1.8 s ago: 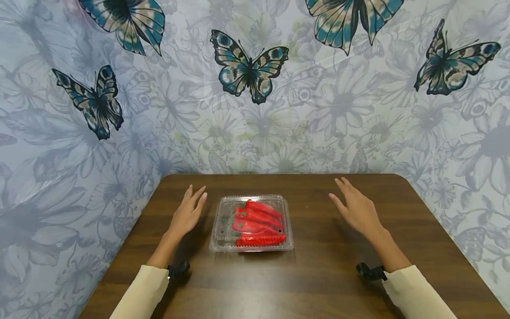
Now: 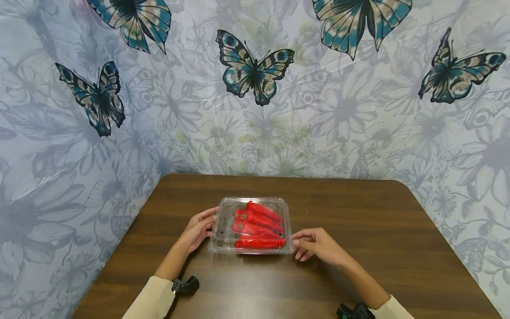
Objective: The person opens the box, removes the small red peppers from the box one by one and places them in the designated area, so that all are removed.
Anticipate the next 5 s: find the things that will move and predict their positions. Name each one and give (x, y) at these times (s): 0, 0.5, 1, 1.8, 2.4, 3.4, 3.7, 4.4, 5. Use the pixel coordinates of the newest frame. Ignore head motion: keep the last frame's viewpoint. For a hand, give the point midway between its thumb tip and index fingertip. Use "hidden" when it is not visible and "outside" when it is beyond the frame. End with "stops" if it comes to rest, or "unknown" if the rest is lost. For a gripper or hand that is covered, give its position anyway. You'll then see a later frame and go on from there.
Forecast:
clear plastic clamshell box: (252, 227) (251, 219) (251, 217) (253, 218) stops
right hand: (292, 243) (290, 233) (291, 232) (290, 246) (289, 246) (290, 243) stops

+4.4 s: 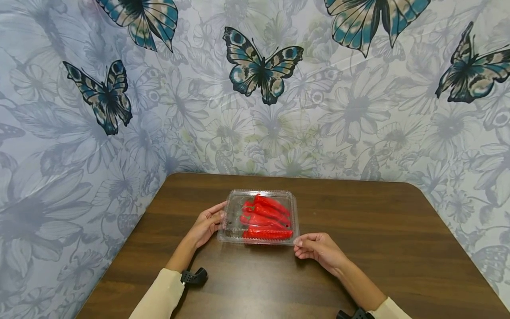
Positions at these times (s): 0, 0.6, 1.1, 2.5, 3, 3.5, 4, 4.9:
right hand: (296, 247) (298, 246) (296, 251) (311, 234) (302, 213) (287, 205) (275, 203) (270, 205)

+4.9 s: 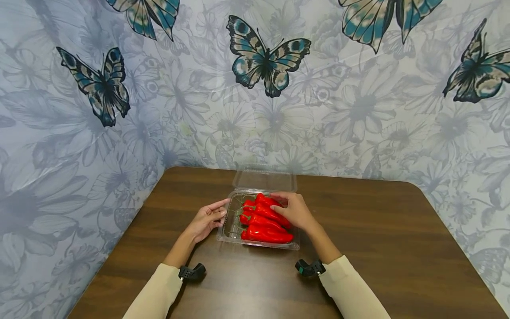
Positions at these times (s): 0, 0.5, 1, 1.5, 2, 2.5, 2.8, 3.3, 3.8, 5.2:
small red pepper: (273, 204) (273, 205) (273, 207) (273, 208) (276, 198) (286, 194) (294, 189) (305, 185) (316, 184) (340, 191)
right hand: (270, 203) (271, 203) (268, 206) (269, 204) (274, 196) (284, 188) (292, 184) (306, 179) (317, 177) (343, 182)

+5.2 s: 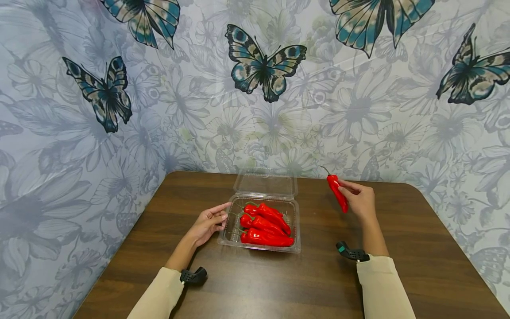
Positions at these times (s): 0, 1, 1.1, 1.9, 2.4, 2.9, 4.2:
small red pepper: (338, 192) (341, 202) stops
right hand: (341, 184) (344, 194) (344, 195) (343, 196) (348, 188) (338, 183) (290, 194)

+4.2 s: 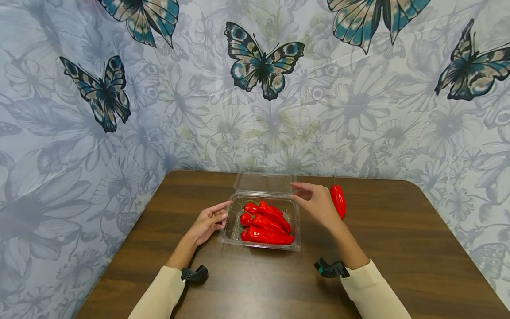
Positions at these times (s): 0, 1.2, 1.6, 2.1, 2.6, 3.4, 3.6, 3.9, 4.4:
right hand: (290, 192) (269, 212) (267, 211) (268, 212) (269, 210) (271, 205) (272, 204) (273, 202) (274, 200)

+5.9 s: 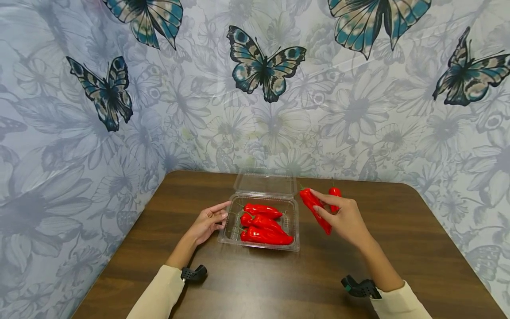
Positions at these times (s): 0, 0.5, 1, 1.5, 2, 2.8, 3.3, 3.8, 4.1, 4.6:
small red pepper: (316, 210) (332, 203) (341, 201) (347, 199) (354, 197) (358, 202) (357, 206) stops
right hand: (314, 202) (330, 195) (341, 191) (348, 190) (356, 189) (362, 193) (361, 199) (359, 202) stops

